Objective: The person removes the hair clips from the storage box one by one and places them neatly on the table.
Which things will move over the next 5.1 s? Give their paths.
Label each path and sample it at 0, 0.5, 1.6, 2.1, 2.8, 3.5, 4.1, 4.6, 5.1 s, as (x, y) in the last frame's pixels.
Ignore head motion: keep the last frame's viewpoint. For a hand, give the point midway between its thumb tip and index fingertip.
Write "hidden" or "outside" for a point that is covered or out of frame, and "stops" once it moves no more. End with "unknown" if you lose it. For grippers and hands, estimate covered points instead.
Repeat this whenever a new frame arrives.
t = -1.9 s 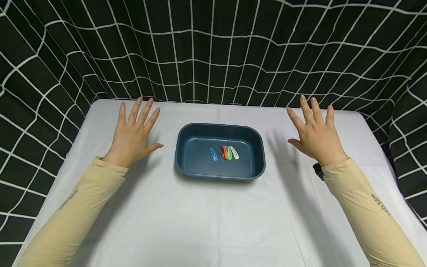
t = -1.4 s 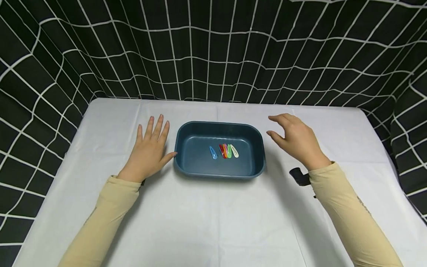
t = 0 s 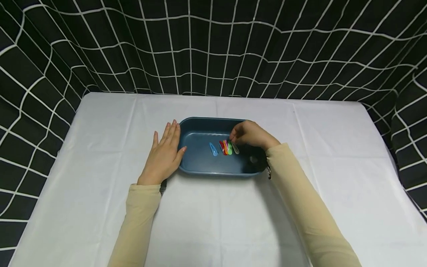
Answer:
white hair clip: (236, 148) (235, 149) (239, 138) (256, 134) (272, 138) (267, 146) stops
right hand: (241, 141) (241, 144) (246, 136) (262, 132) (278, 136) (273, 144) (275, 143) (277, 142) (284, 133)

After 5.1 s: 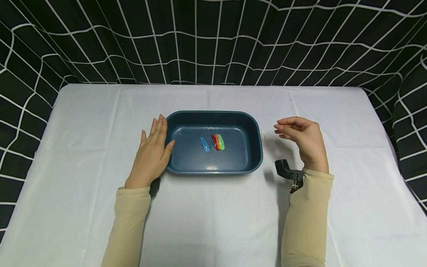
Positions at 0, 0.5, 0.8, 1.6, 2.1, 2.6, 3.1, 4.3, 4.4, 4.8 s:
green hair clip: (222, 142) (222, 142) (222, 142) (222, 142) (223, 144) (222, 137) (222, 133) (247, 127) (252, 126) (262, 126)
right hand: (280, 125) (243, 123) (231, 125) (231, 137) (232, 140) (230, 135) (231, 131) (255, 126) (260, 126) (268, 126)

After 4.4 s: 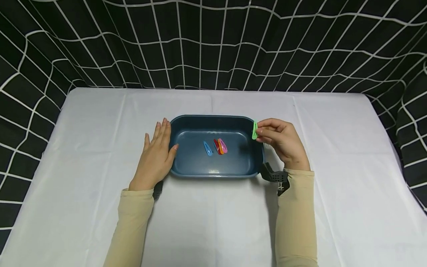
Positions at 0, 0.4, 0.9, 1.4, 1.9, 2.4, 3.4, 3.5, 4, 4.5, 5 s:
green hair clip: (255, 130) (264, 130) (275, 135) (274, 140) (272, 142) stops
right hand: (262, 130) (270, 130) (280, 133) (279, 139) (277, 140) (278, 141) (278, 140) (278, 140) (283, 133) (264, 126) (233, 127)

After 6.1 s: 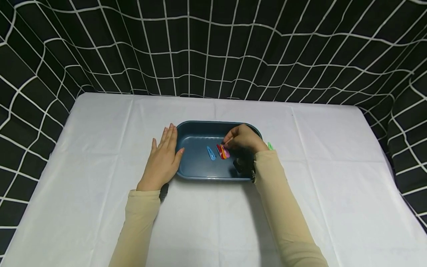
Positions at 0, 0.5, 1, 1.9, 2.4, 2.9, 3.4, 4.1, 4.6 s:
pink hair clip: (226, 152) (226, 152) (226, 150) (230, 138) (240, 140) (247, 141) (260, 139) (274, 138) (280, 144)
right hand: (234, 143) (234, 146) (233, 148) (238, 137) (247, 137) (253, 139) (266, 138) (279, 137) (284, 141)

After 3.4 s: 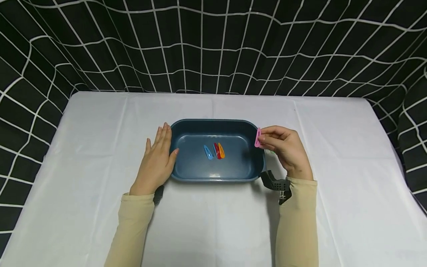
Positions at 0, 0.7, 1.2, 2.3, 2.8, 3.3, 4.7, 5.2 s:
pink hair clip: (258, 137) (274, 137) (281, 142) (277, 146) stops
right hand: (265, 136) (279, 135) (285, 139) (282, 143) (283, 146) (283, 145) (283, 135) (264, 133)

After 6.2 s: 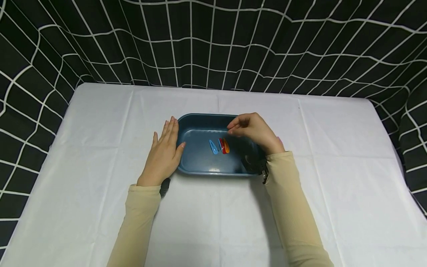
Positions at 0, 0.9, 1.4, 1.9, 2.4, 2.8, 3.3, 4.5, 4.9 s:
orange hair clip: (226, 146) (226, 146) (225, 146) (224, 143) (226, 143) (227, 142) (228, 136) (255, 130) (267, 131)
right hand: (237, 131) (236, 142) (236, 145) (235, 146) (237, 146) (238, 144) (238, 137) (262, 131) (273, 132)

